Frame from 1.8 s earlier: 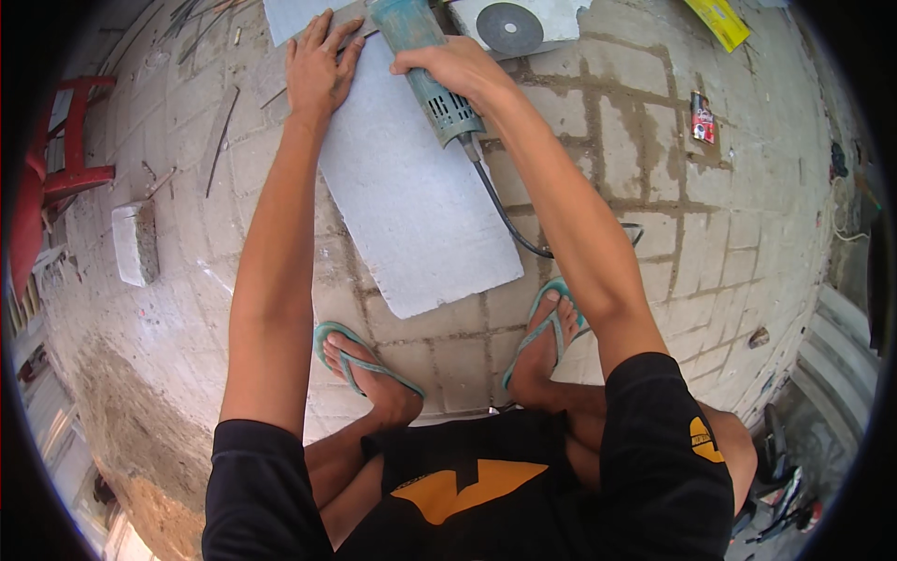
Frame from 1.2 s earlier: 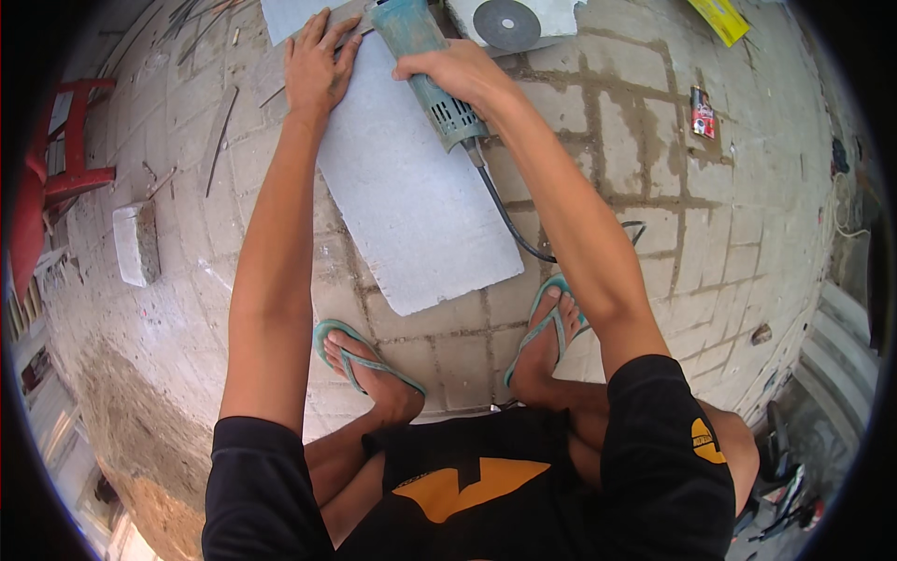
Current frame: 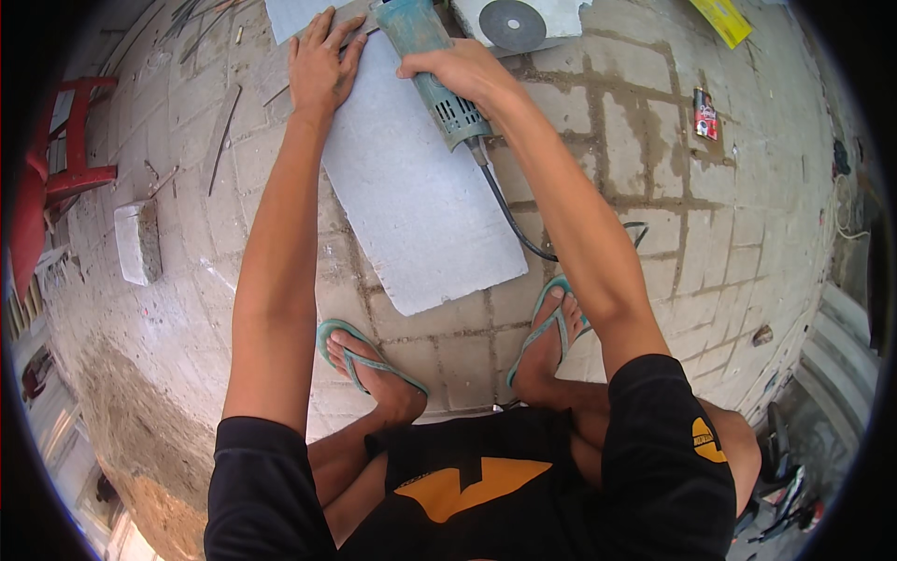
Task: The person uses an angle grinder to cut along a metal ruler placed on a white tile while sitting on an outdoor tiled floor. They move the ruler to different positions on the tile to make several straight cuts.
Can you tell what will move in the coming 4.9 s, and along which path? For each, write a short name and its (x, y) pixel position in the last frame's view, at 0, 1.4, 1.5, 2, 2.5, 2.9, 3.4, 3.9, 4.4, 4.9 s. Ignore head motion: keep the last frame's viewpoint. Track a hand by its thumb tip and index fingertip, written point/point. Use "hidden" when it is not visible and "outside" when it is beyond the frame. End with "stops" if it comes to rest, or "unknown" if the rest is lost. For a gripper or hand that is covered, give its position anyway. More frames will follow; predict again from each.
teal angle grinder: (428, 52) outside outside (710, 104) (707, 144) (724, 169) (715, 155) (710, 152) (710, 152) (719, 158)
narrow tapered tile strip: hidden outside outside outside outside outside outside (314, 14) (363, 95) (385, 82)
left hand: (362, 37)/(355, 18) (344, 72)/(333, 53) (340, 70)/(324, 50) (684, 236)/(714, 208) outside outside outside (254, 3)/(287, 0) (372, 75)/(372, 90) (395, 91)/(391, 60)
right hand: (402, 74)/(423, 73) (573, 6)/(580, 16) (643, 12)/(638, 23) (694, 120)/(675, 123) (690, 148)/(692, 153) (707, 169)/(729, 188) (693, 158)/(719, 175) (689, 159)/(715, 175) (690, 158)/(715, 173) (706, 160)/(720, 167)

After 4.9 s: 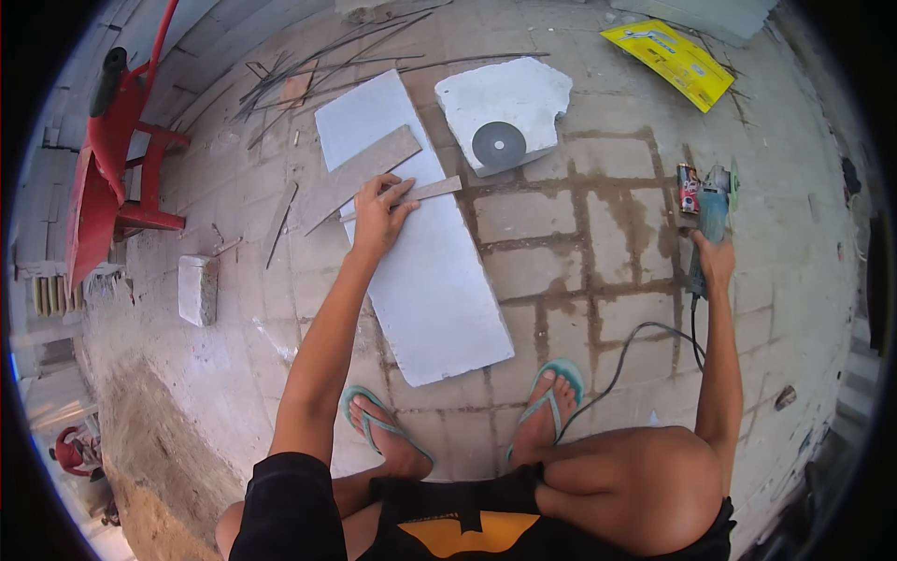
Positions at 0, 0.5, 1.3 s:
teal angle grinder: (711, 229) (588, 195) (424, 206)
narrow tapered tile strip: (408, 196) (403, 193) (385, 202)
left hand: (415, 204)/(411, 178) (426, 209)/(406, 174) (380, 238)/(342, 199)
right hand: (696, 234)/(714, 238) (566, 223)/(574, 215) (408, 226)/(427, 219)

